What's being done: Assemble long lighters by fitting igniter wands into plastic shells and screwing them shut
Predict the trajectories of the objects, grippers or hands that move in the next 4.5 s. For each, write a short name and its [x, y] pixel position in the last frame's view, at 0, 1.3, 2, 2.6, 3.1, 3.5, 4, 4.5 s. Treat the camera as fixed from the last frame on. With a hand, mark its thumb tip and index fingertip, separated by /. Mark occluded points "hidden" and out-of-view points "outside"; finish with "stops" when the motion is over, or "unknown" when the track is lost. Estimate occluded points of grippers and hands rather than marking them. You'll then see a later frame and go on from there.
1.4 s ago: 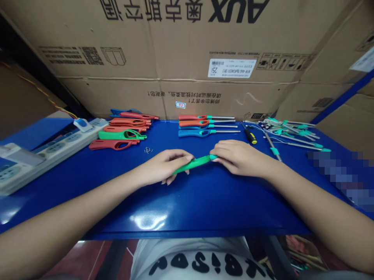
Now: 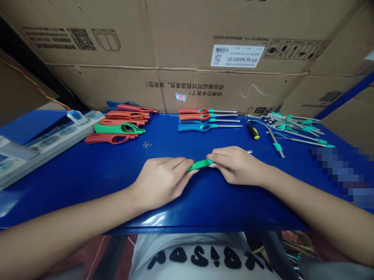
green long lighter: [205, 163] [219, 162] [204, 168] [222, 165] stops
black and yellow screwdriver: [252, 129] [269, 108] [162, 141] [223, 122] [223, 135] [226, 134] [224, 139] [220, 144]
tiny metal screw: hidden hidden hidden [194, 141] [195, 160] [197, 159] [202, 172] [204, 178]
left hand: [195, 173]/[193, 169] [187, 169]/[197, 161] [192, 175]/[198, 168] [201, 172]/[203, 159] [201, 165]/[201, 157] [199, 163]/[201, 163] [204, 175]/[203, 174] [208, 182]/[207, 181]
right hand: [213, 163]/[208, 165] [255, 109]/[254, 109] [172, 142]/[168, 139] [246, 91]/[238, 111] [236, 105]/[229, 123] [240, 102]/[231, 122] [224, 116]/[219, 128] [211, 148]/[206, 107]

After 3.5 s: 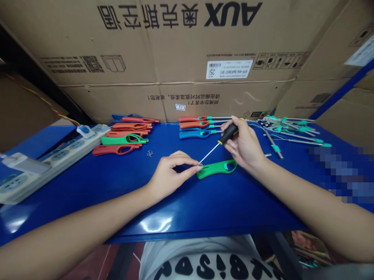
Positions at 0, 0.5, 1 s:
black and yellow screwdriver: [223, 140] [220, 145] [215, 149]
tiny metal screw: [199, 164] [204, 176] [206, 181]
left hand: [201, 168]/[203, 167] [207, 179]/[206, 178] [211, 185]/[210, 184]
right hand: [234, 111]/[228, 129] [220, 124]/[217, 135] [210, 153]/[204, 118]

